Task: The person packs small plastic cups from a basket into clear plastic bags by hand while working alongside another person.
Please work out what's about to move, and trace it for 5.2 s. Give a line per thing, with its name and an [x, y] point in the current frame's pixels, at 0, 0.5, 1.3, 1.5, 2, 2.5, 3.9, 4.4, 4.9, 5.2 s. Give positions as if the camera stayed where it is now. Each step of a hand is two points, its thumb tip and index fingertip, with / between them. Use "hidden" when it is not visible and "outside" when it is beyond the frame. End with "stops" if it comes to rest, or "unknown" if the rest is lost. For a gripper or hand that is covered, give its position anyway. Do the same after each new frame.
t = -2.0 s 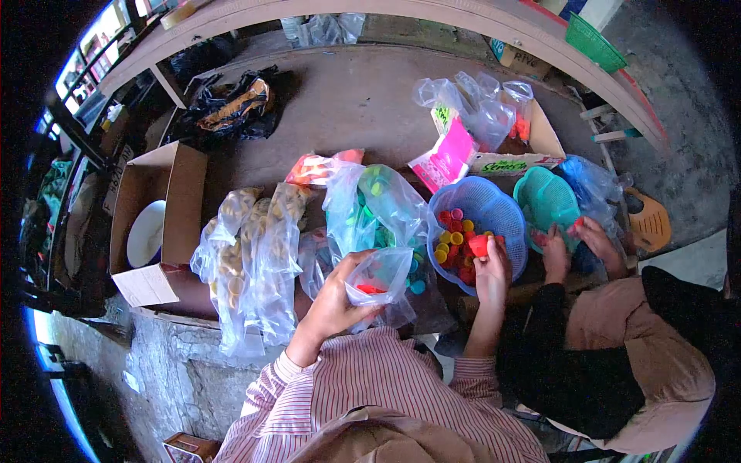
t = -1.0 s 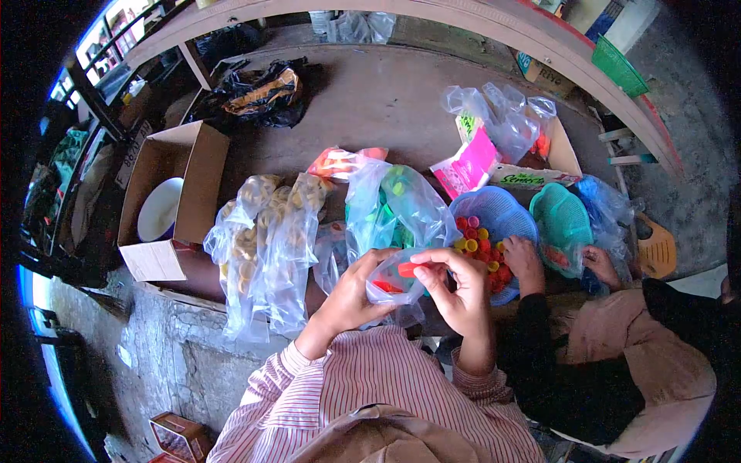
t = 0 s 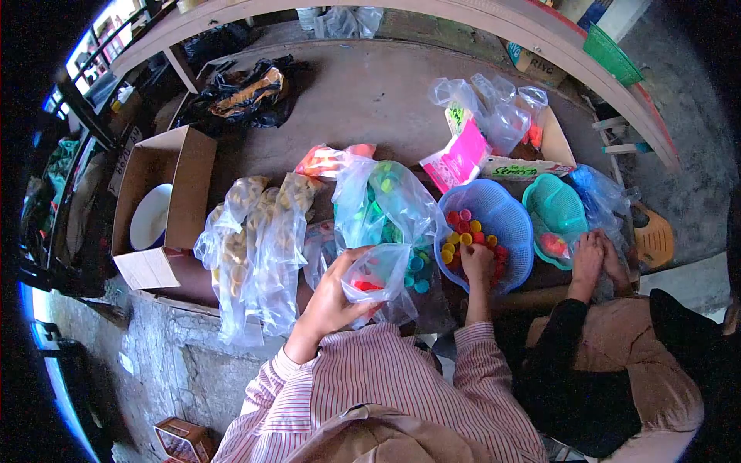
small clear plastic bag of red cups: [376, 275] [382, 276] [383, 279] [384, 278] [379, 278] [349, 265] [380, 286] [383, 288] [386, 288] [386, 295]
small red plastic cup: hidden hidden hidden hidden hidden hidden hidden hidden [467, 248] [385, 288]
left hand: [378, 302]/[369, 250] [382, 304]/[376, 257] [381, 303]/[378, 256] [380, 303]/[378, 255] [377, 304]/[369, 254] [331, 263]/[330, 240] [392, 316]/[381, 260] [393, 318]/[380, 263] [394, 315]/[380, 261] [395, 313]/[389, 265]
right hand: [460, 243]/[469, 249] [492, 242]/[486, 241] [425, 265]/[426, 253] [473, 250]/[475, 247] [457, 263]/[464, 260] [461, 265]/[470, 263] [447, 245]/[450, 240] [461, 273]/[483, 246] [460, 263]/[471, 248] [389, 298]/[395, 279]

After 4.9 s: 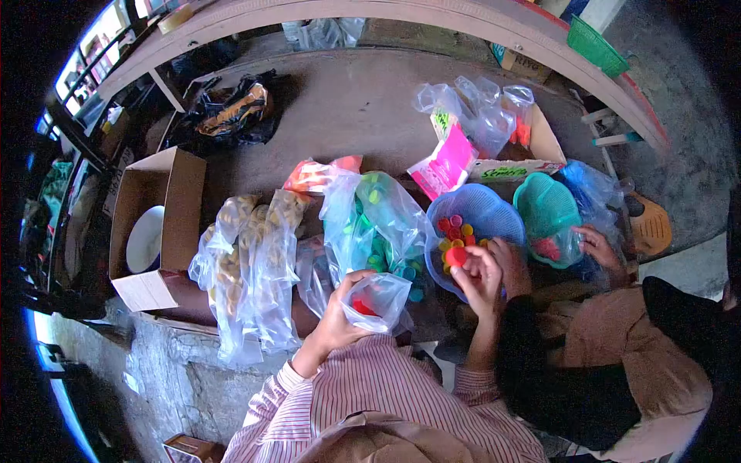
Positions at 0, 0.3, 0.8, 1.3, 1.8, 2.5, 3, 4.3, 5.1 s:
small clear plastic bag of red cups: [376, 302] [377, 309] [380, 306] [382, 301] [381, 299] [368, 287] [376, 293] [378, 291] [369, 302]
small red plastic cup: [456, 257] [374, 303] hidden hidden hidden hidden hidden hidden hidden
small red plastic cup: hidden hidden hidden hidden hidden hidden hidden [481, 261] [383, 291]
left hand: [386, 329]/[369, 276] [387, 327]/[377, 280] [384, 331]/[371, 278] [385, 326]/[374, 274] [387, 325]/[373, 272] [379, 313]/[359, 259] [383, 319]/[366, 266] [383, 320]/[366, 264] [387, 324]/[365, 271]
right hand: [449, 273]/[460, 256] [379, 313]/[383, 294] [462, 272]/[469, 264] [465, 283]/[471, 282] [455, 285]/[462, 279] [456, 255]/[463, 233] [450, 268]/[457, 251] [471, 267]/[480, 269] [380, 299]/[390, 291]

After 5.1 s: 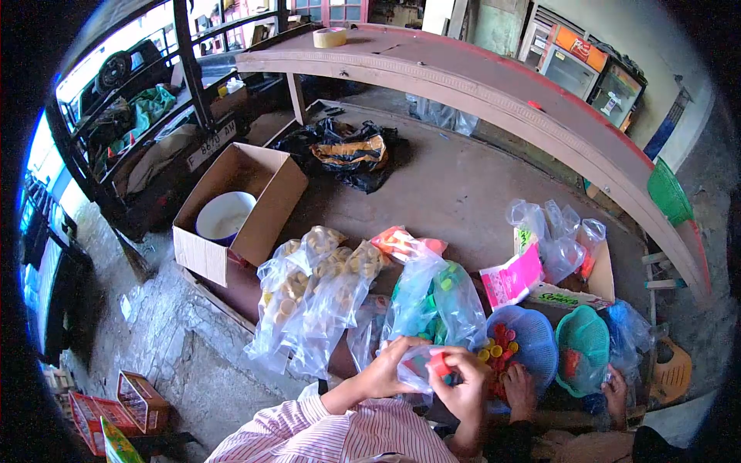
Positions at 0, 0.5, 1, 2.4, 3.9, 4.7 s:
small clear plastic bag of red cups: [418, 368] [411, 370] [411, 369] [427, 324] [428, 338] [429, 360]
small red plastic cup: [439, 363] [418, 370] [421, 372] [430, 322] hidden hidden
left hand: [423, 391]/[426, 343] [420, 392]/[422, 345] [416, 391]/[421, 344] [432, 355]/[423, 293] [430, 368]/[427, 312] [435, 388]/[439, 331]
right hand: [433, 369]/[444, 366] [413, 379]/[426, 370] [413, 382]/[427, 376] [429, 343]/[439, 328] [503, 377]/[514, 374] [436, 371]/[451, 366]

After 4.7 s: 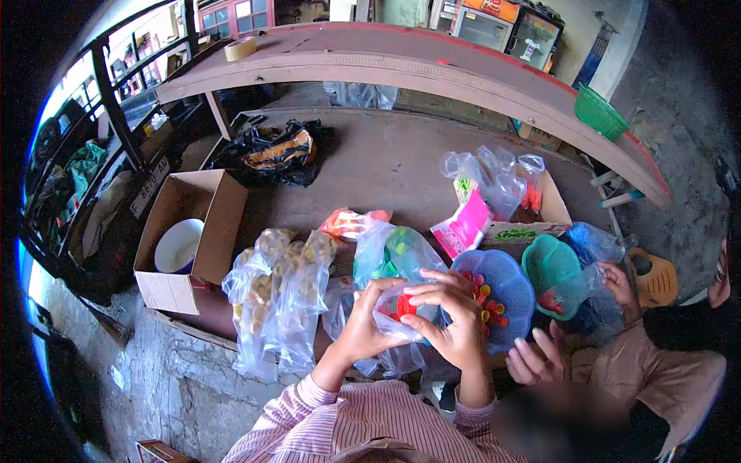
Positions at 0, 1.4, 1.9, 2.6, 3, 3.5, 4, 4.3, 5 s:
small clear plastic bag of red cups: [399, 313] [394, 293] [390, 295] [386, 304] [408, 310] [423, 310] [414, 308] [406, 309] [409, 305]
left hand: [415, 338]/[399, 282] [404, 318]/[390, 272] [396, 321]/[392, 270] [388, 334]/[390, 282] [412, 336]/[410, 288] [426, 337]/[424, 288] [419, 337]/[415, 286] [410, 337]/[408, 288] [413, 331]/[411, 283]
right hand: [406, 316]/[419, 306] [485, 330]/[493, 328] [411, 290]/[419, 281] [475, 324]/[486, 318] [462, 335]/[475, 330] [470, 341]/[473, 337] [466, 336]/[472, 330] [473, 334]/[479, 333] [499, 291]/[508, 288]

